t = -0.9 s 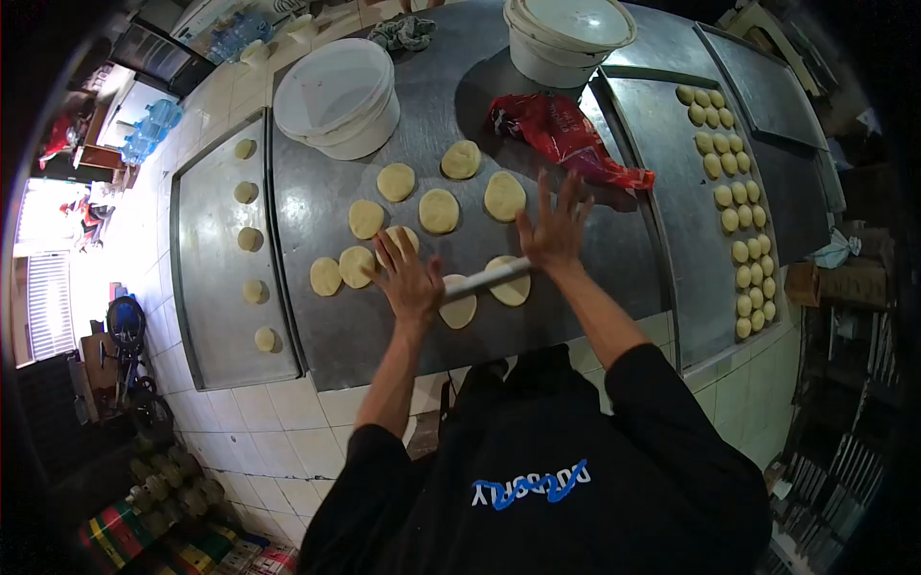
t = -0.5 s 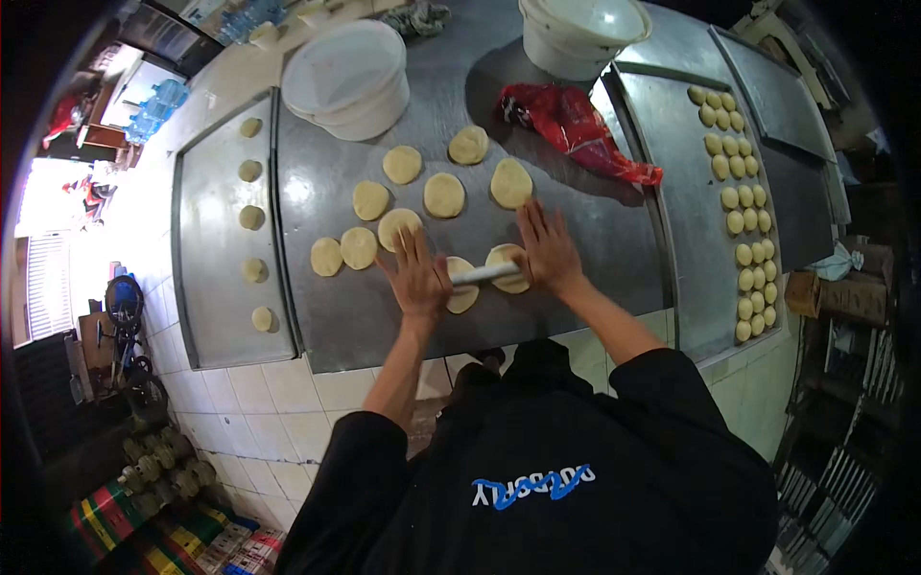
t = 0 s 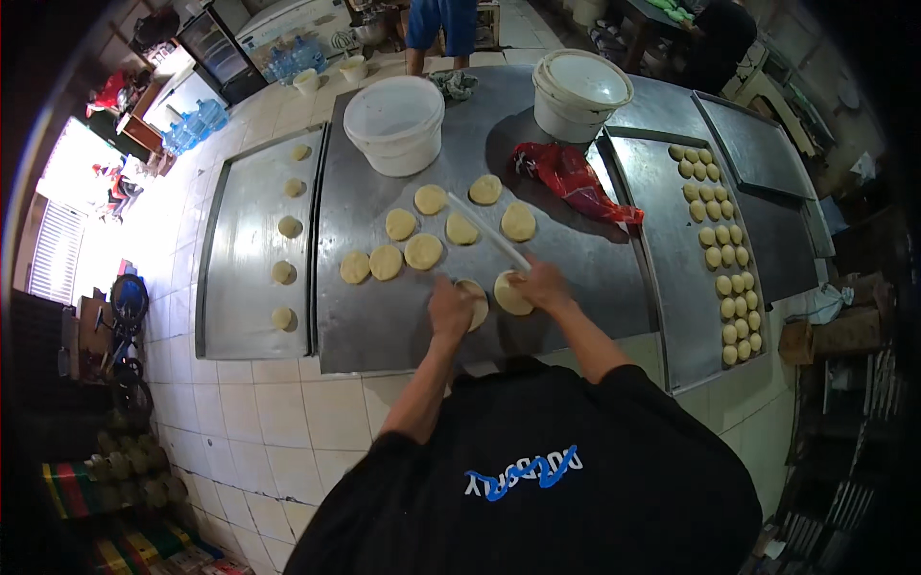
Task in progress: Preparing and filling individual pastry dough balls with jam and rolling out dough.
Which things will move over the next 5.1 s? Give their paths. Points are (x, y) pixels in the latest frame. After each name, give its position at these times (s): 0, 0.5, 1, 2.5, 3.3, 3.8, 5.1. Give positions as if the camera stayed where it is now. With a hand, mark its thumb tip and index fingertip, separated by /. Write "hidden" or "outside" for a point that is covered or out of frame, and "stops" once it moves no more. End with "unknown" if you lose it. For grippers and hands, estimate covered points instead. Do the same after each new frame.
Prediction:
white rolling pin: (489, 233) (462, 236) (667, 257) (676, 256) stops
red plastic jam bag: (573, 180) (573, 180) (573, 180) (514, 256) (571, 288) (567, 282) (527, 303)
flat dough disc: (472, 303) (374, 290) stops
flat dough disc: (512, 292) (504, 253) (493, 254) stops
flat dough disc: (518, 221) (518, 221) (518, 221) (518, 221) (518, 221) (508, 231) (492, 250)
left hand: (457, 303)/(441, 291) (387, 323)/(385, 301) (444, 330)/(440, 317) (536, 301)/(531, 264) (545, 330)/(553, 331) (507, 230)/(487, 216) (455, 239)/(493, 231)
right hand: (521, 288)/(528, 274) (507, 293)/(511, 282) (663, 289)/(671, 290) (510, 281)/(514, 239) (584, 300)/(566, 234) (583, 270)/(585, 238) (516, 270)/(523, 279)

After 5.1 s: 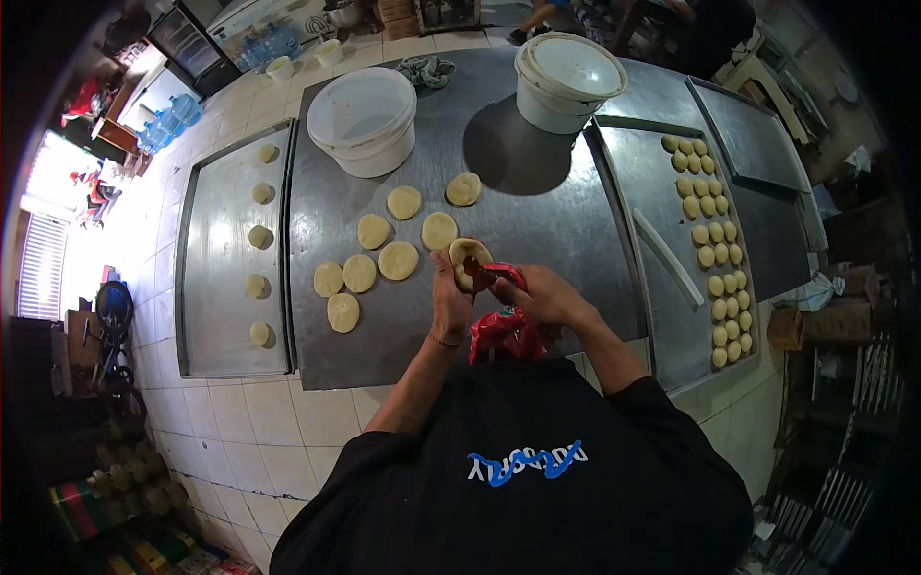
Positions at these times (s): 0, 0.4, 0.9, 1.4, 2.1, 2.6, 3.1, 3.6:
red plastic jam bag: (508, 319) (508, 317) (551, 308) (590, 300) (532, 297) (529, 294) (560, 280) (560, 280)
flat dough disc: (469, 263) (476, 256) (430, 238) (473, 257) (510, 228) (533, 203) (409, 217) (216, 356)
left hand: (428, 253)/(470, 240) (431, 250)/(474, 239) (371, 232)/(429, 214) (414, 254)/(462, 228) (450, 220)/(489, 213) (460, 216)/(500, 209) (366, 243)/(409, 213) (274, 344)/(274, 319)
right hand: (495, 284)/(503, 290) (499, 280)/(505, 293) (615, 250)/(604, 245) (523, 257)/(512, 246) (552, 253)/(546, 249) (544, 241)/(539, 251) (460, 250)/(449, 231) (314, 332)/(314, 319)

